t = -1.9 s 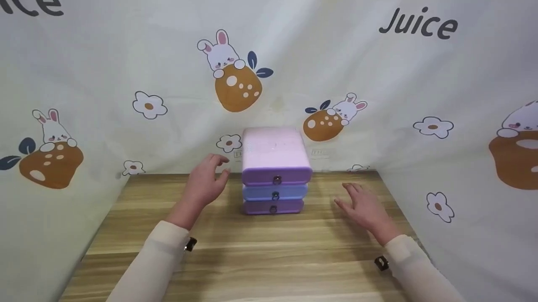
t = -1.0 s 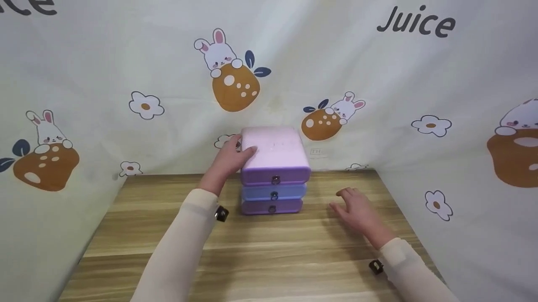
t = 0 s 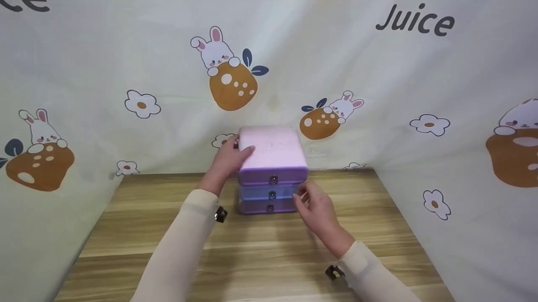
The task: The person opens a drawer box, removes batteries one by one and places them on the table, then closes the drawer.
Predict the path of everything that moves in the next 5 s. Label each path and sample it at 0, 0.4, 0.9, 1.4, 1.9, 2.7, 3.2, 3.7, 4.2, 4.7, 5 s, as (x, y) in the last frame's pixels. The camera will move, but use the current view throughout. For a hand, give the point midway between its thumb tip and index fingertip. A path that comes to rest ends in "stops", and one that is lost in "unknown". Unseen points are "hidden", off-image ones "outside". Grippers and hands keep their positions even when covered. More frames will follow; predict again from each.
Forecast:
purple plastic drawer with ring pull: (272, 176) (272, 176) (272, 176) (273, 175) (273, 178) (275, 187) (276, 194) stops
right hand: (293, 195) (274, 188) (272, 186) (273, 189) (273, 191) (274, 209) (275, 220) (276, 225) (277, 226) (290, 202) (283, 186)

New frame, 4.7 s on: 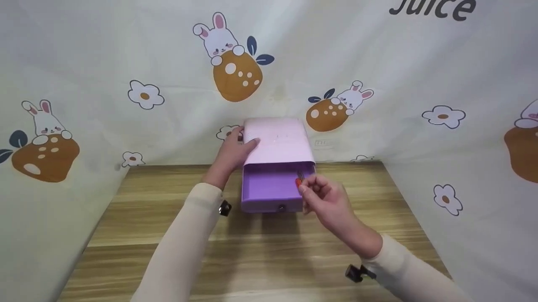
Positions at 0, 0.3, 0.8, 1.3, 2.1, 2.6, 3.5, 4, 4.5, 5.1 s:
red-orange battery: (298, 183) (298, 183) hidden hidden hidden (293, 183) (315, 150) (321, 141) (318, 142) (318, 146)
right hand: (295, 196) (288, 180) (292, 189) (295, 188) (297, 188) (290, 186) (309, 156) (315, 146) (314, 146) (314, 151)

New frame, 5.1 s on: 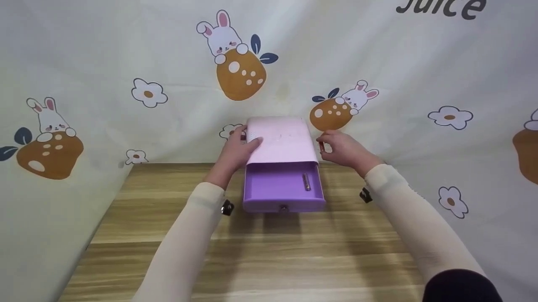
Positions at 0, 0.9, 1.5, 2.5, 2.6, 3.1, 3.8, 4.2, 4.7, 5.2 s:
right hand: (317, 151) (312, 163) (308, 165) (311, 171) (310, 171) (312, 174) (309, 173) (307, 170) (306, 168) (311, 174)

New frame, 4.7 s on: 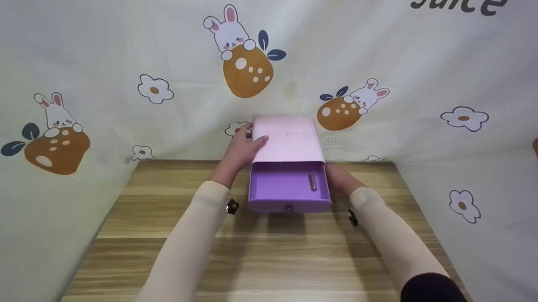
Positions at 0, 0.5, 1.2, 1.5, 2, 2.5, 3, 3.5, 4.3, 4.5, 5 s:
dark brown battery: (313, 182) (313, 182) (313, 182) (313, 182) hidden hidden hidden (302, 182) (310, 172) (320, 164) (336, 153)
right hand: (312, 168) (317, 173) (322, 152) (310, 162) (305, 185) (308, 189) (304, 188) (301, 185) (309, 178) (317, 170) (335, 159)

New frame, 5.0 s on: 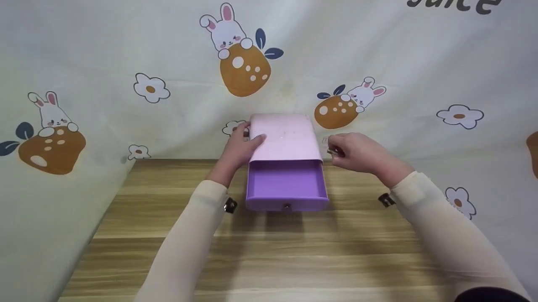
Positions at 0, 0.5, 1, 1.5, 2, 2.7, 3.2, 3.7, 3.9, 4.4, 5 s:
dark brown battery: (334, 152) (338, 152) (336, 151) (334, 153) (329, 162) (327, 170) stops
right hand: (333, 157) (335, 157) (333, 157) (331, 160) (325, 168) (323, 176) (321, 178) (323, 175) (326, 168) (328, 159) (295, 217)

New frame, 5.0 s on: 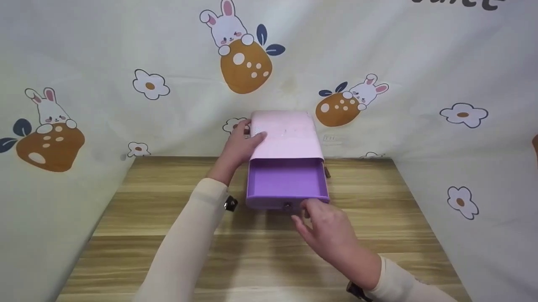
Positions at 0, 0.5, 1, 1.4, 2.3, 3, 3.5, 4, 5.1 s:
purple plastic drawer with ring pull: (288, 185) (287, 185) (288, 183) (289, 182) (288, 183) (288, 181) (289, 175) (288, 170) (287, 164)
right hand: (296, 216) (289, 215) (288, 211) (289, 207) (285, 204) (284, 208) (282, 196) (281, 188) (281, 177)

